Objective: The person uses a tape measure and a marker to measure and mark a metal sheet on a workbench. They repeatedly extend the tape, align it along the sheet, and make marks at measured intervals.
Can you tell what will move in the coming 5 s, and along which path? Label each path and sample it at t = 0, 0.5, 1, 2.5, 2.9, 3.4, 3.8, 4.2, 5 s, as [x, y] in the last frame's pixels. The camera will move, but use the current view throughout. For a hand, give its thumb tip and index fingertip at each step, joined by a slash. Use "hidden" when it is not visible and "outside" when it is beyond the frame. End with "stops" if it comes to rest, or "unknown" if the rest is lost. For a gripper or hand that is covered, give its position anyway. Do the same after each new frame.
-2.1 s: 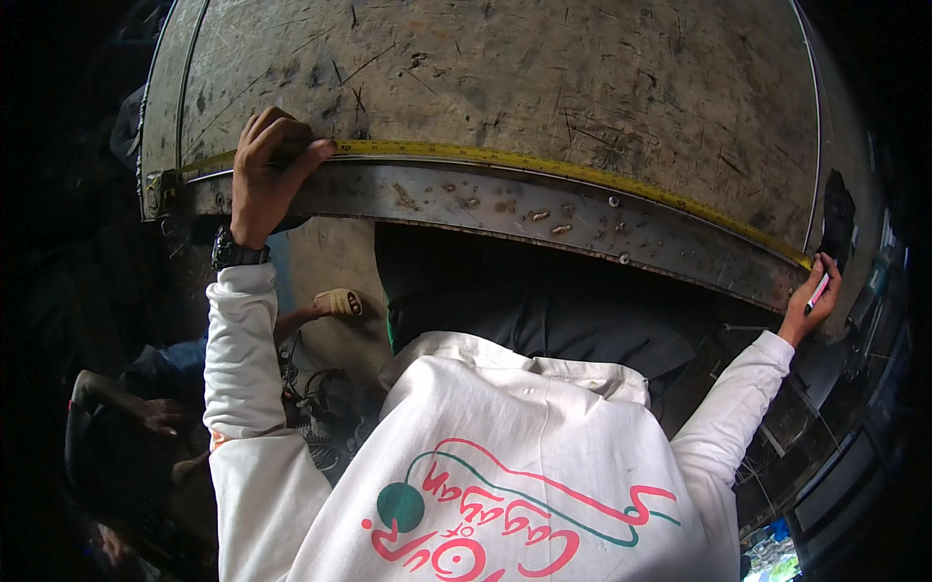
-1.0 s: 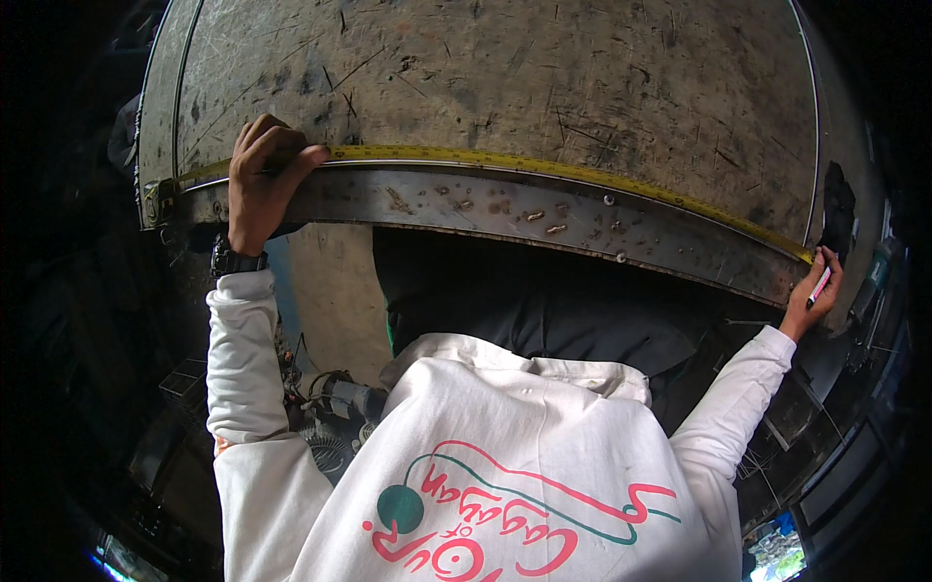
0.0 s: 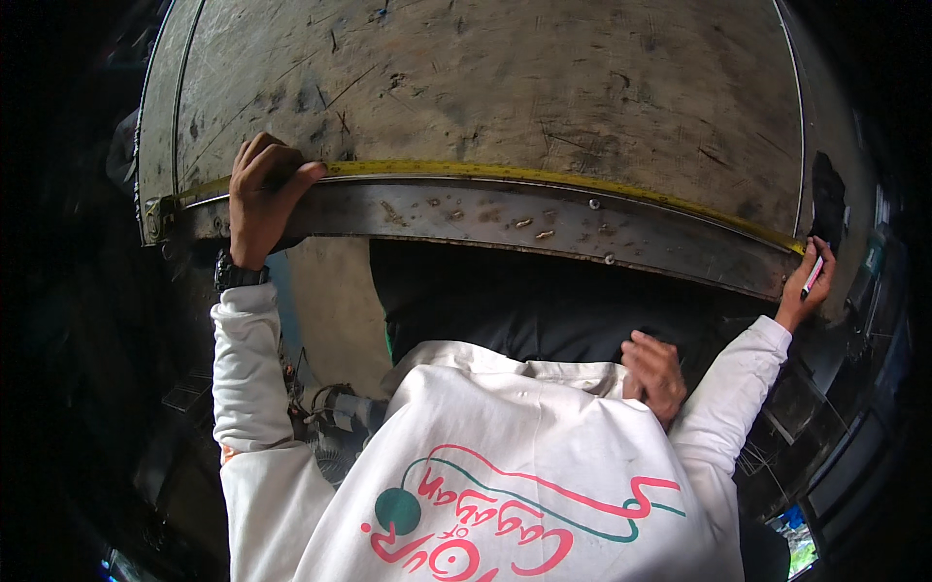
yellow tape measure: [488, 172] [505, 144] [598, 176] [614, 195] [527, 196] [555, 208] [571, 193] [579, 186] [475, 136]
white and pink marker: [811, 276] [812, 278] [789, 252] [771, 251] [786, 255] [793, 261] [795, 259] [796, 259] [806, 244]
left hand: [321, 169]/[297, 163] [306, 164]/[287, 140] [538, 375]/[548, 364] [309, 179]/[286, 146] [407, 292]/[394, 259] [463, 367]/[453, 365] [392, 349]/[395, 362] [388, 324]/[387, 318] [342, 274]/[339, 259]
right hand: [813, 244]/[815, 237] [810, 246]/[812, 238] [797, 233]/[800, 225] [772, 242]/[784, 221] [791, 234]/[793, 221] [796, 234]/[796, 225] [804, 239]/[799, 229] [805, 239]/[801, 230] [806, 222]/[808, 212]

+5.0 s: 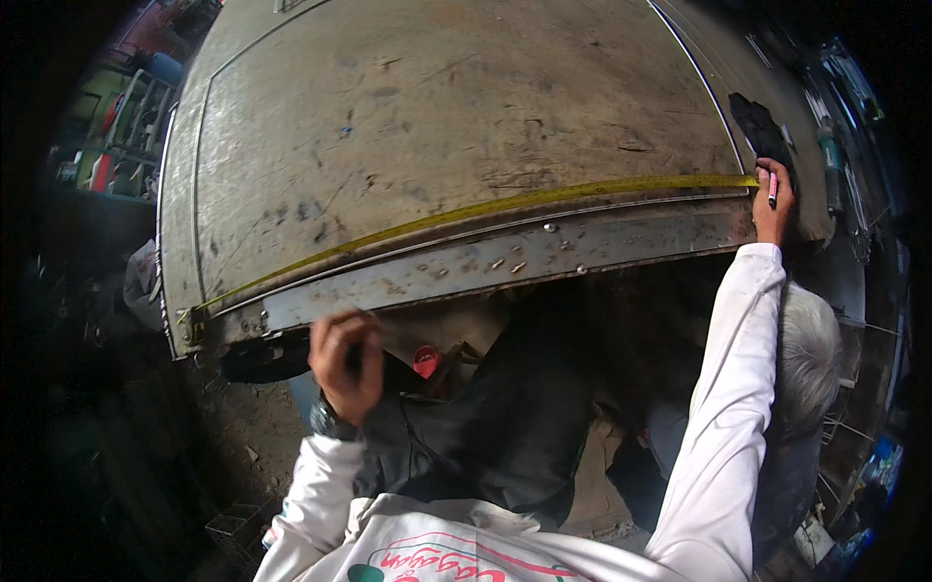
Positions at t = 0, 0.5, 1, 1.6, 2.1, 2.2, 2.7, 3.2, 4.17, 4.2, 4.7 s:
yellow tape measure: [466, 212] [446, 210] [449, 199] [468, 163] [480, 171] [477, 173] [504, 174] [499, 182] [475, 215] [471, 219] [464, 241]
white and pink marker: [772, 188] [775, 183] [773, 184] [795, 209] [799, 165] [798, 163] [796, 161] [789, 121] [800, 122] [792, 120] [796, 130]
left hand: [370, 332]/[366, 317] [303, 258]/[296, 252] [285, 259]/[284, 251] [266, 256]/[268, 245] [270, 260]/[273, 252] [264, 262]/[267, 254] [259, 266]/[260, 261] [250, 275]/[250, 266] [263, 273]/[265, 267] [262, 273]/[264, 267] [270, 274]/[270, 267]
right hand: [763, 169]/[760, 160] [764, 164]/[763, 157] [762, 161]/[762, 159] [791, 184]/[794, 185] [817, 169]/[799, 164] [813, 172]/[796, 166] [814, 172]/[797, 165] [806, 100]/[800, 120] [781, 102]/[786, 104] [779, 102]/[784, 102] [783, 116]/[787, 112]

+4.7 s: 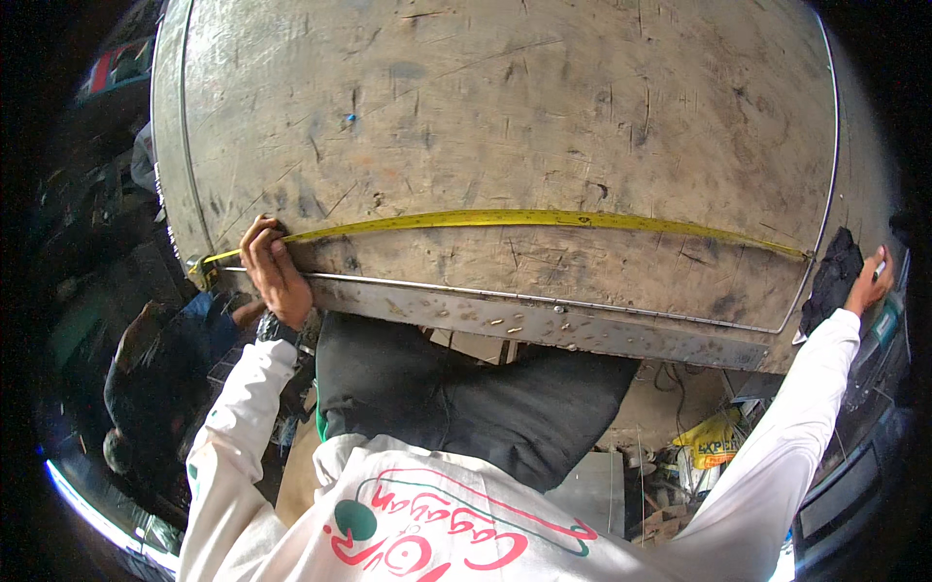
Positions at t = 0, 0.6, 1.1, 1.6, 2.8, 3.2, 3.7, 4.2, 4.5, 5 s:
yellow tape measure: [488, 217] [442, 209] [458, 211] [454, 211] [104, 224] [168, 346] [342, 349] [451, 377] [436, 363] [398, 350]
white and pink marker: [880, 268] [894, 311] hidden hidden [494, 338] [423, 350] [382, 345] [473, 377] [529, 394] [531, 397]
left hand: [275, 240]/[275, 228] [277, 238]/[276, 224] [279, 233]/[279, 218] [284, 235]/[282, 222] [140, 269]/[134, 256] [108, 357]/[101, 353] [251, 313]/[270, 294] [322, 301]/[339, 285] [387, 333]/[407, 323] [283, 304]/[290, 285]
right hand: [878, 247]/[884, 244] [872, 272]/[862, 253] [472, 348]/[478, 343] [497, 326]/[509, 317] [498, 337]/[490, 324] [394, 360]/[386, 343] [359, 368]/[355, 348] [508, 421]/[519, 387] [495, 404]/[496, 382] [502, 409]/[522, 381]

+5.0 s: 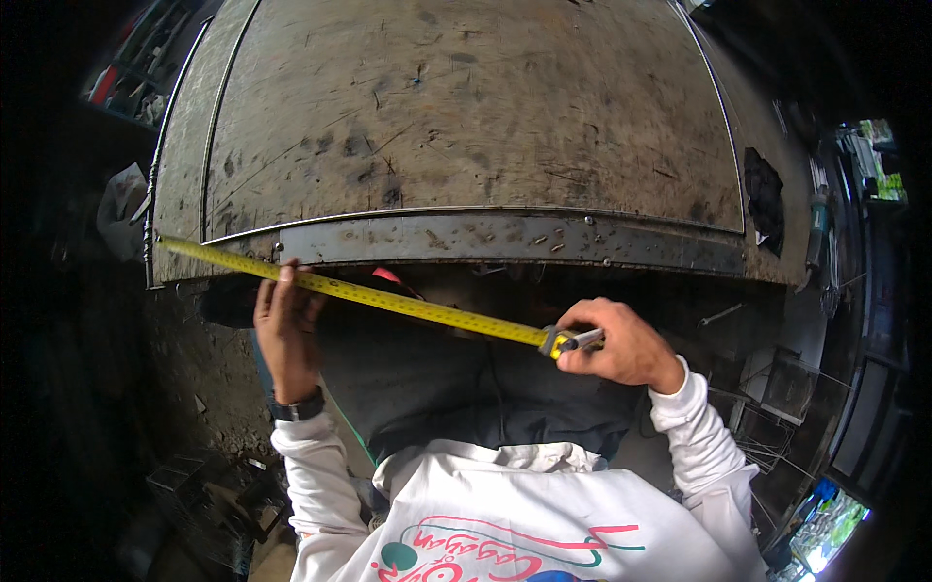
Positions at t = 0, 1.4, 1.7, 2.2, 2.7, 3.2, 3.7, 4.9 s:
yellow tape measure: [430, 311] [332, 243] [317, 238] [317, 244] [324, 231] [422, 228] [439, 225] [579, 243]
white and pink marker: [584, 339] [655, 243] [647, 234] [630, 245] [607, 241] [573, 238] [530, 276] [783, 259]
left hand: [283, 273]/[291, 261] [199, 258]/[198, 253] [199, 249]/[192, 237] [207, 265]/[202, 248] [198, 263]/[194, 241] [256, 263]/[254, 233] [220, 233]/[219, 221] [466, 290]/[466, 235]
right hand: [559, 360]/[566, 335] [628, 249]/[631, 218] [617, 240]/[622, 212] [601, 244]/[606, 218] [573, 239]/[583, 212] [550, 236]/[570, 210] [540, 266]/[558, 224] [750, 244]/[748, 234]

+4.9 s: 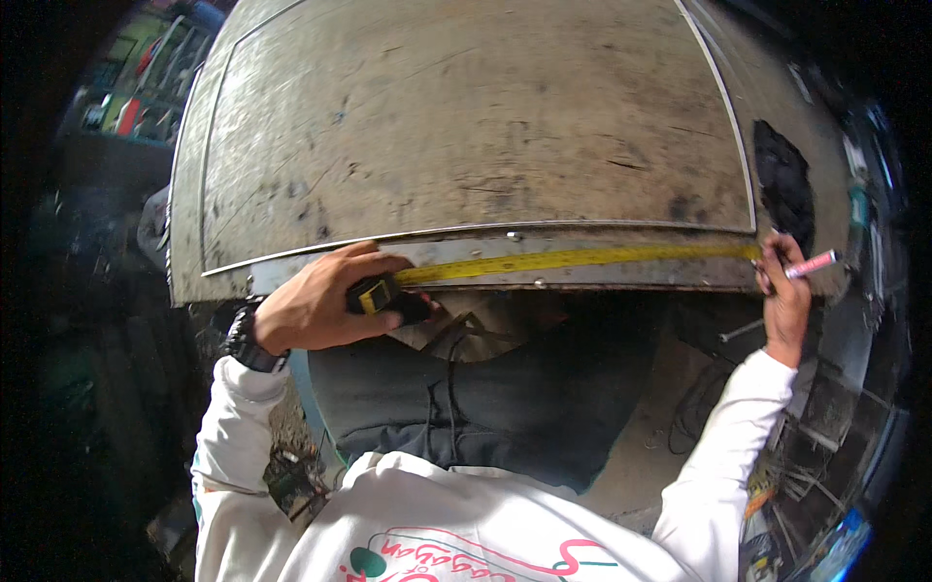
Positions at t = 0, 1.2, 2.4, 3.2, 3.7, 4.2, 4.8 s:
yellow tape measure: [524, 262] [494, 229] [491, 220] [490, 219] [493, 217] [501, 215] [505, 218]
white and pink marker: [810, 265] [836, 249] [809, 231] [819, 230] [823, 228] [823, 232] [822, 236]
left hand: [392, 320]/[402, 263] [306, 253]/[305, 243] [332, 247]/[322, 238] [323, 237]/[315, 235] [331, 236]/[318, 235] stops
right hand: [768, 246]/[767, 233] [817, 235]/[817, 233] [791, 218]/[789, 215] stops

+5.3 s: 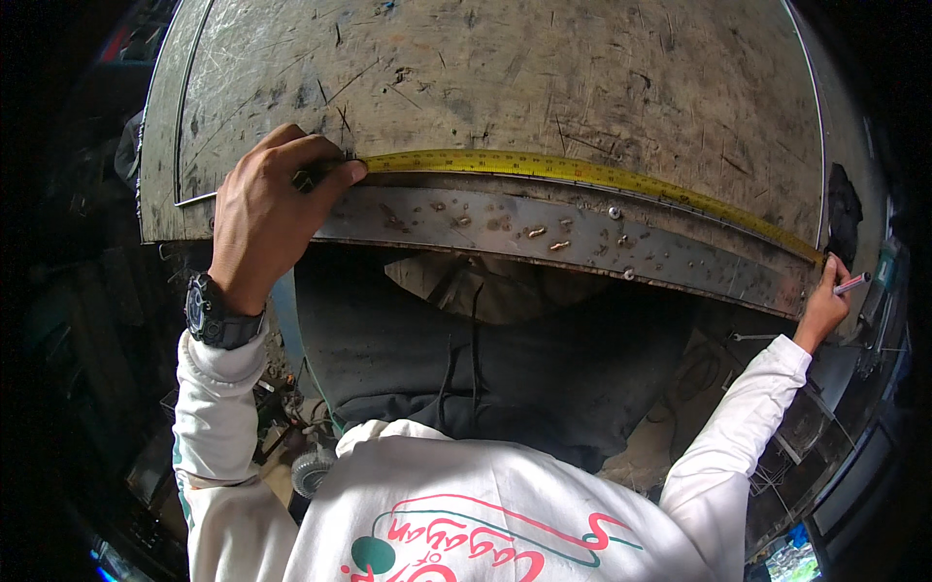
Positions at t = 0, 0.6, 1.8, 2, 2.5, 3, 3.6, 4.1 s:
yellow tape measure: [561, 169] [576, 166] [596, 159] [595, 160] [594, 158] [596, 143] [591, 159] [592, 159]
white and pink marker: [850, 284] [844, 280] [837, 264] stops

